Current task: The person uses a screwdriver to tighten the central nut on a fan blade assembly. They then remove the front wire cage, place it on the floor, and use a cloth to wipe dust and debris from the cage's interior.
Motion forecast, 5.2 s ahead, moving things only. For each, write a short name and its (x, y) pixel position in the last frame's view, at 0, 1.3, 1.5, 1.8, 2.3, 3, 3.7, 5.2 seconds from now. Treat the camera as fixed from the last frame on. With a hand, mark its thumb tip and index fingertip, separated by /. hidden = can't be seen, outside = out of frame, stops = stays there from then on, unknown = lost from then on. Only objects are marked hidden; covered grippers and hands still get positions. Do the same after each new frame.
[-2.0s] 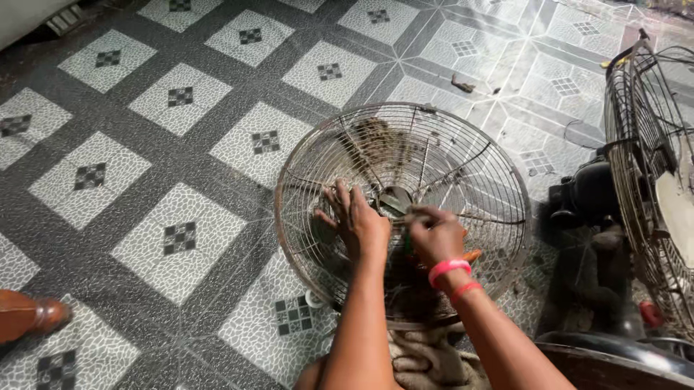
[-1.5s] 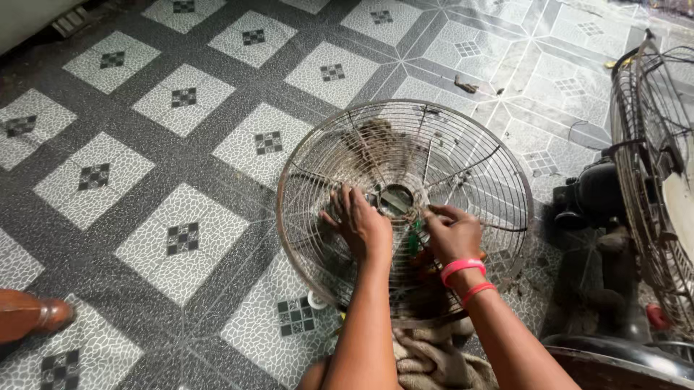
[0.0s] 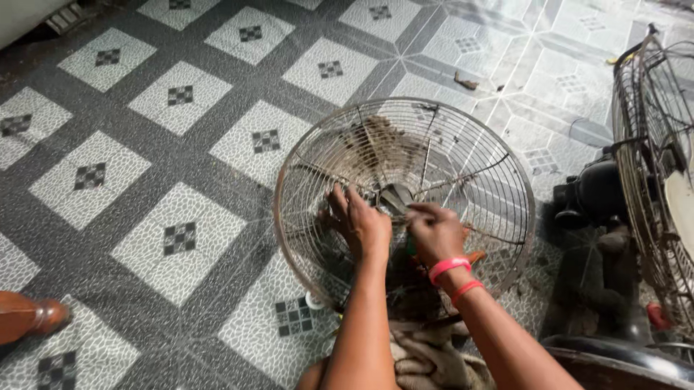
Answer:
long green-handled screwdriver: (408, 214) (395, 204) (392, 204) (412, 199) (433, 206) (432, 218) (428, 218) (431, 196)
left hand: (376, 214)/(347, 184) (377, 209)/(350, 182) (372, 207)/(350, 183) (379, 208)/(351, 185) (371, 216)/(349, 186) (373, 205)/(349, 188) (379, 214)/(362, 181) (380, 207)/(358, 180)
right hand: (409, 214)/(412, 207) (403, 193)/(405, 187) (402, 191)/(402, 188) (406, 190)/(407, 183) (423, 217)/(420, 209) (423, 225)/(426, 217) (421, 235)/(425, 219) (424, 211)/(425, 204)

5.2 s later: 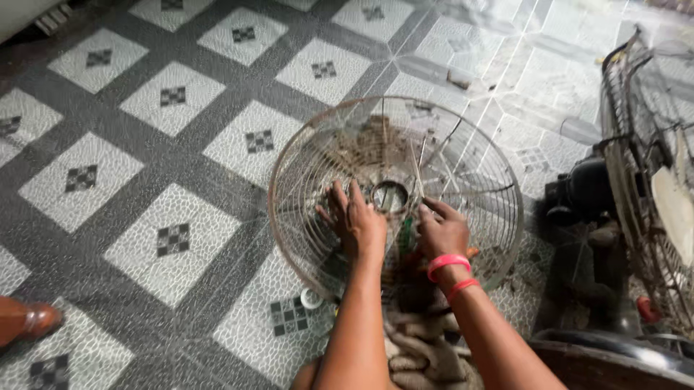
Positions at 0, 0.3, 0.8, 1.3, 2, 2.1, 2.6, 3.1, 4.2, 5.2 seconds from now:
long green-handled screwdriver: (421, 196) (393, 208) (406, 198) (415, 191) (398, 197) (389, 199) (406, 208) (414, 207) (406, 207) (394, 211)
right hand: (414, 210)/(416, 204) (408, 208)/(409, 203) (404, 201)/(406, 193) (412, 194)/(406, 191) (403, 196)/(402, 190) (398, 199)/(398, 192) (401, 210)/(399, 200) (414, 219)/(414, 210) (403, 221)/(403, 212) (400, 207)/(401, 198)

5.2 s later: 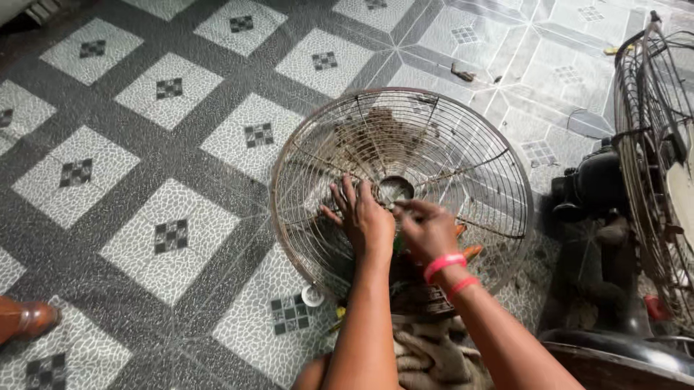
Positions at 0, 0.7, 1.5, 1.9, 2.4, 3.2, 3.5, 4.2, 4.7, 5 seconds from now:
round wire fan cage: (399, 195) (400, 197) (400, 199) (399, 200) (401, 196) (395, 188) (398, 183) (398, 184) (394, 187) (392, 181)
long green-handled screwdriver: (400, 210) (403, 198) (393, 212) (409, 217) (410, 218) (427, 220) (410, 228) (416, 211) (422, 233) (440, 246)
left hand: (374, 205)/(366, 182) (376, 209)/(368, 186) (375, 213)/(368, 194) (374, 208)/(369, 191) (382, 213)/(349, 192) (369, 213)/(350, 186) (369, 212)/(348, 184) (363, 213)/(354, 182) (368, 211)/(355, 184) (374, 207)/(360, 184)
right hand: (406, 207)/(407, 197) (405, 200)/(407, 193) (410, 219)/(409, 213) (416, 220)/(419, 213) (417, 219)/(418, 215) (422, 220)/(424, 215) (420, 228)/(420, 223) (429, 222)/(422, 218) (426, 242)/(420, 233) (449, 254)/(451, 235)

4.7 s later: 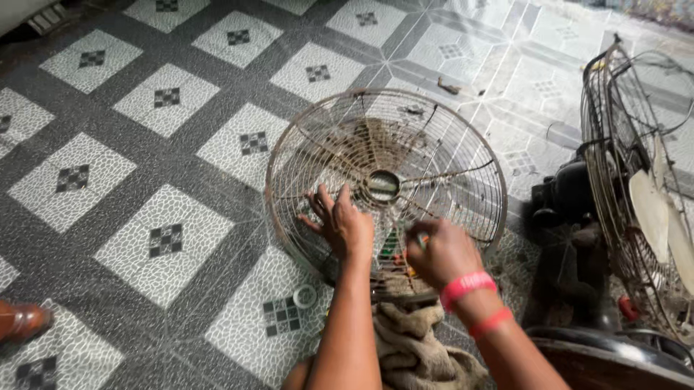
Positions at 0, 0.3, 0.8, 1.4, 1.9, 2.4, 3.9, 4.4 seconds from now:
round wire fan cage: (384, 187) (382, 182) (393, 190) (391, 190) (394, 193) (394, 189) (407, 175) (404, 173)
long green-handled screwdriver: (410, 231) (427, 243) (415, 210) (412, 195) (404, 204) (376, 197) (415, 211) (419, 189)
left hand: (359, 211)/(347, 185) (364, 207)/(352, 185) (369, 215)/(357, 186) (360, 215)/(346, 183) (361, 212)/(350, 185) (363, 211)/(349, 189) (299, 189)/(304, 212) (300, 187)/(309, 204)
right hand: (413, 239)/(408, 230) (435, 250)/(437, 232) (420, 219)/(422, 208) (404, 210)/(407, 199) (399, 206)/(403, 193) (390, 200)/(385, 184) (414, 228)/(418, 203) (425, 227)/(426, 194)

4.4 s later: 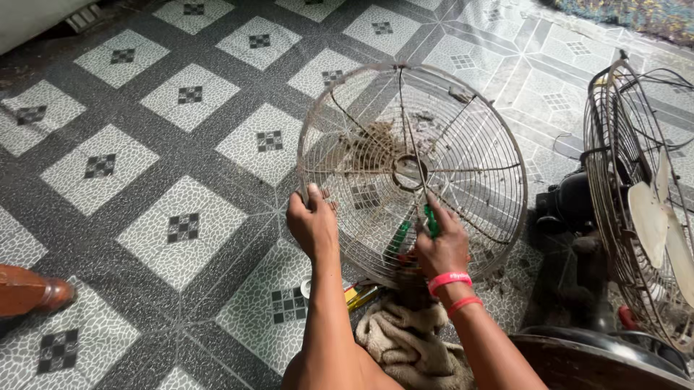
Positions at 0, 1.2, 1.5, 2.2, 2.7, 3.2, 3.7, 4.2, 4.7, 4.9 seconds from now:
long green-handled screwdriver: (424, 190) (470, 185) stops
left hand: (311, 182)/(319, 199) (439, 273)/(439, 266) (447, 285)/(448, 268) outside/(511, 382) outside outside outside outside/(583, 369) (560, 376)/(559, 355) (550, 370)/(551, 350)
right hand: (428, 225)/(431, 194) (445, 299)/(433, 284) (446, 331)/(432, 303) outside outside outside outside outside/(555, 379) (516, 389)/(510, 362) (497, 373)/(487, 349)

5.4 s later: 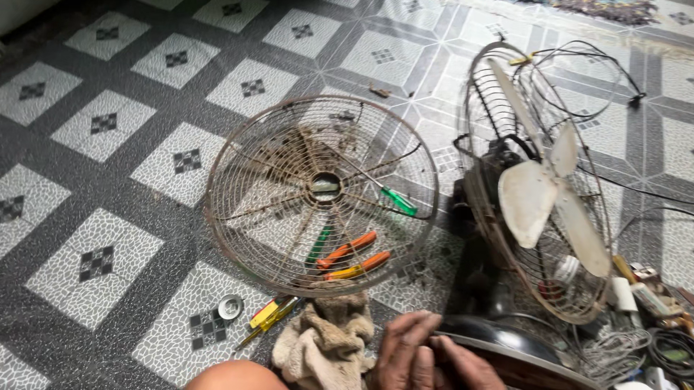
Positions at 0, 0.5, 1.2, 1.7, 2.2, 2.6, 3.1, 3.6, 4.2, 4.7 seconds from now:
round wire fan cage: (323, 190) (323, 190) (323, 190) (323, 190) (323, 190) (323, 190) (309, 205) (305, 233) (322, 236) (306, 219)
small dark-handled brush: outside outside outside outside outside (407, 357) (359, 309) (309, 257) (298, 247) (265, 221)
left hand: (421, 347)/(433, 320) (428, 337)/(425, 324) (419, 328)/(411, 320) (383, 292)/(380, 273) (340, 317)/(332, 309) (321, 281)/(313, 293) (318, 292)/(317, 297) (293, 261)/(272, 229) (215, 250)/(167, 238) (196, 214)/(160, 210)
right hand: (439, 367)/(441, 340) (505, 351)/(488, 308) (446, 306)/(460, 306) (429, 306)/(438, 294) (370, 329)/(365, 321) outside outside/(401, 387) (316, 260)/(316, 250) (307, 254)/(300, 233) (268, 224)/(273, 217)

